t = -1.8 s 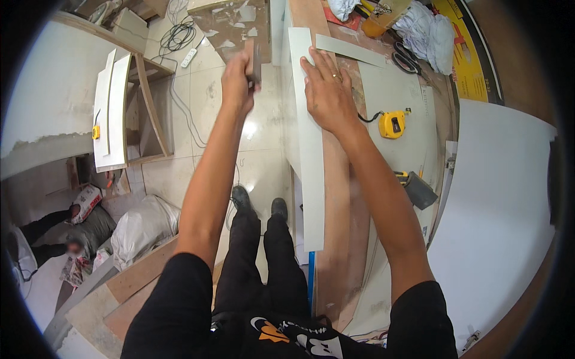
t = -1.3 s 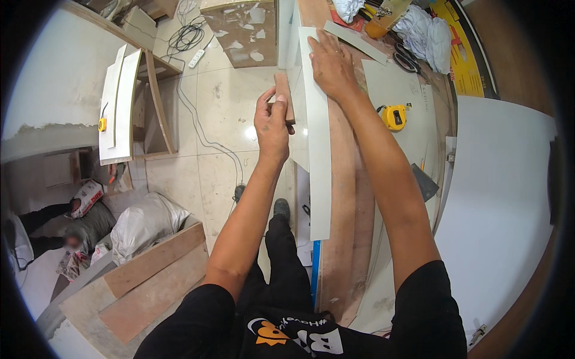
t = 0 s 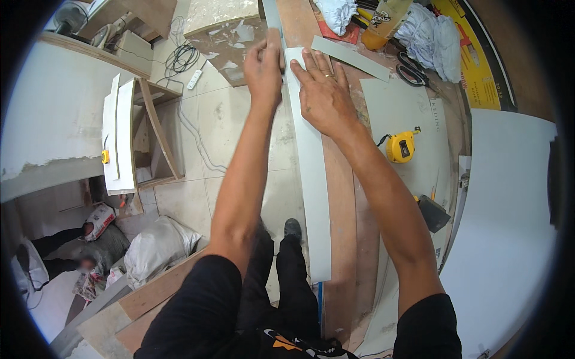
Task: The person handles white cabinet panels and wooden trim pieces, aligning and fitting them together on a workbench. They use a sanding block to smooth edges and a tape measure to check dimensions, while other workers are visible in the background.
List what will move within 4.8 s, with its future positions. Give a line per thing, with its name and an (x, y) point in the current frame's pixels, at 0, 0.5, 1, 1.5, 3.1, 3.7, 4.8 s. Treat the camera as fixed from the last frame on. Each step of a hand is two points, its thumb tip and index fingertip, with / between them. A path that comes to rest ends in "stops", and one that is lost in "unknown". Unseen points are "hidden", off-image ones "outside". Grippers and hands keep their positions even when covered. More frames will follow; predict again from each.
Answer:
long white laminate strip: (312, 162) (314, 166) (309, 157) (312, 157) (40, 266) hidden hidden
brown sanding block: (274, 48) (280, 38) (287, 28) (294, 18) stops
left hand: (270, 43)/(261, 38) outside (304, 12)/(281, 1) (275, 22)/(271, 21) (52, 277)/(45, 265) unknown
right hand: (303, 87)/(295, 62) (302, 86)/(305, 66) (297, 192)/(327, 153) (304, 191)/(331, 161) unknown

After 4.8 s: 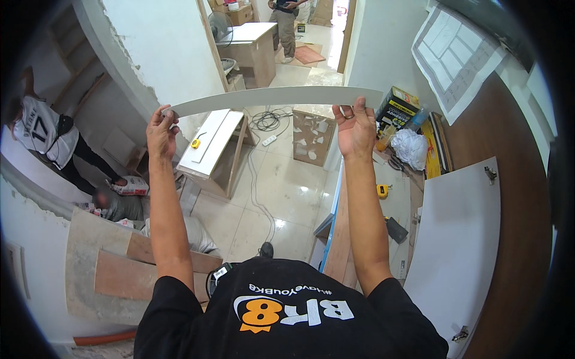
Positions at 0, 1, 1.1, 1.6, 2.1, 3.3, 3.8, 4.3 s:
long white laminate strip: (277, 95) (269, 101) (270, 101) (280, 108) (318, 129) (335, 152) (351, 160) (352, 173)
left hand: (171, 111)/(169, 105) (180, 109)/(178, 103) (181, 110)/(180, 104) (189, 116)/(187, 109) (236, 141)/(234, 136) (205, 156)/(213, 157) (317, 256)/(336, 233) (289, 153)/(290, 146)
right hand: (362, 98)/(358, 95) (369, 103)/(365, 99) (369, 104)/(365, 101) (371, 110)/(370, 107) (370, 120)/(354, 112) (353, 151)/(353, 141) (365, 162)/(369, 153) (383, 187)/(388, 178)

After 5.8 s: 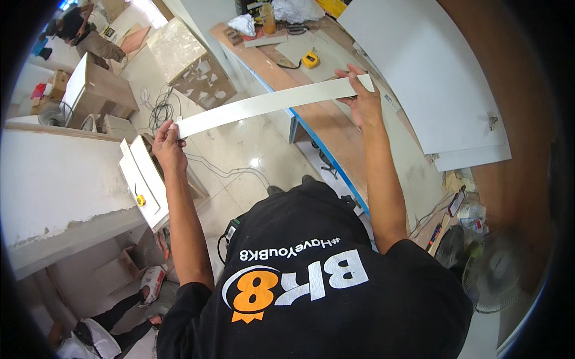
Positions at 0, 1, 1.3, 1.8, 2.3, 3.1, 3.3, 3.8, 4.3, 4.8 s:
long white laminate strip: (274, 101) (326, 145) (329, 144) (334, 124) (339, 117) (326, 129) (319, 140) (319, 127) (314, 123) (314, 124)
left hand: (173, 125)/(172, 121) (269, 93)/(272, 91) (263, 92)/(266, 89) (270, 72)/(263, 77) (277, 59)/(272, 63) (271, 69)/(276, 69) (279, 75)/(283, 75) (276, 83)/(279, 71) (322, 159)/(333, 140) (313, 151)/(324, 133)
right hand: (350, 74)/(347, 67) (391, 175)/(391, 169) (393, 187)/(392, 172) (398, 168)/(390, 173) (404, 173)/(391, 175) (381, 178)/(383, 172) (376, 182)/(378, 172) (365, 180)/(370, 172) (357, 175)/(366, 172) (358, 174)/(364, 173)

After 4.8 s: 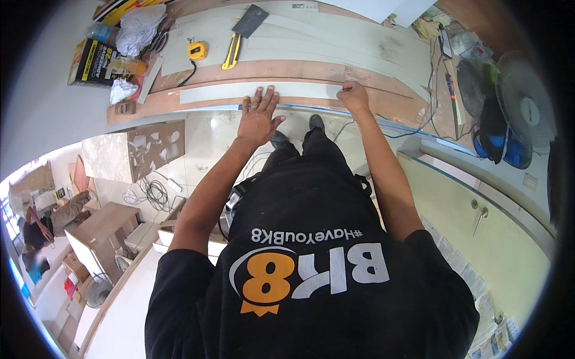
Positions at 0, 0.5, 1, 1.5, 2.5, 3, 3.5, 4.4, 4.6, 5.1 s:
left hand: (283, 118)/(276, 94) (282, 118)/(276, 94) (282, 118)/(276, 94) (284, 120)/(275, 93) (276, 103)/(281, 89) (261, 99)/(261, 75) (185, 77)/(175, 75) (186, 96)/(182, 93) (185, 94)/(184, 87) (187, 95)/(186, 89)
right hand: (338, 94)/(343, 87) (331, 89)/(341, 87) (349, 86)/(351, 86) (319, 113)/(324, 91) (323, 114)/(325, 89) (322, 115)/(323, 92) (353, 132)/(354, 120) (332, 94)/(334, 75) (335, 94)/(335, 85) (340, 90)/(341, 86)

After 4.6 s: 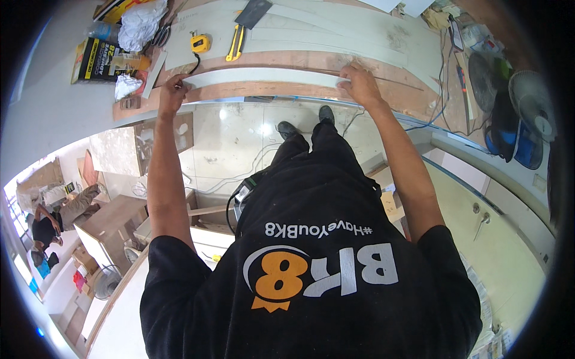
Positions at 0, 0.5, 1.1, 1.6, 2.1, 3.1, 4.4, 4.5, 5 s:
long white laminate strip: (267, 74) (268, 77) (270, 90) (270, 103) (260, 102) (268, 105) (281, 120) (281, 118) (281, 109)
left hand: (190, 87)/(188, 81) (192, 88)/(191, 82) (184, 103)/(190, 92) (177, 108)/(182, 98) (174, 112)/(179, 101) (168, 125)/(164, 112) (178, 114)/(186, 97) (179, 114)/(187, 97) (187, 139)/(191, 119)
right hand: (342, 85)/(343, 76) (348, 80)/(349, 77) (359, 97)/(352, 88) (357, 101)/(354, 92) (360, 106)/(364, 95) (372, 108)/(376, 108) (349, 114)/(353, 103) (345, 116)/(347, 110) (305, 98)/(299, 104)

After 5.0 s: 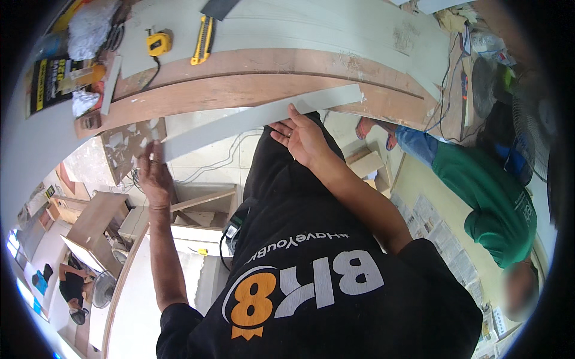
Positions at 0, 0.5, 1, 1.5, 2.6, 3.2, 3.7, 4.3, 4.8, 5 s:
long white laminate strip: (262, 116) (352, 87) (382, 26) (353, 42) (203, 100) (189, 94) (202, 97) (203, 95) (202, 97) (199, 99)
brown sanding block: (90, 121) (90, 121) (90, 121) (90, 121) hidden (210, 136) (199, 120) (188, 118) (181, 119) (158, 124)
left hand: (158, 161)/(159, 139) (197, 101)/(183, 81) (183, 31)/(153, 37) (175, 37)/(146, 43) (92, 110)/(85, 121) (213, 140)/(206, 132) (199, 122)/(191, 121) (187, 118)/(182, 121) (180, 120)/(177, 123) (161, 125)/(158, 127)
right hand: (291, 106)/(283, 112) (362, 79)/(360, 71) (387, 28)/(384, 13) (359, 44)/(351, 35) (189, 98)/(180, 91) (166, 95)/(157, 92) (160, 100)/(147, 107) (159, 104)/(142, 111) (164, 105)/(145, 111) (164, 106)/(145, 112)

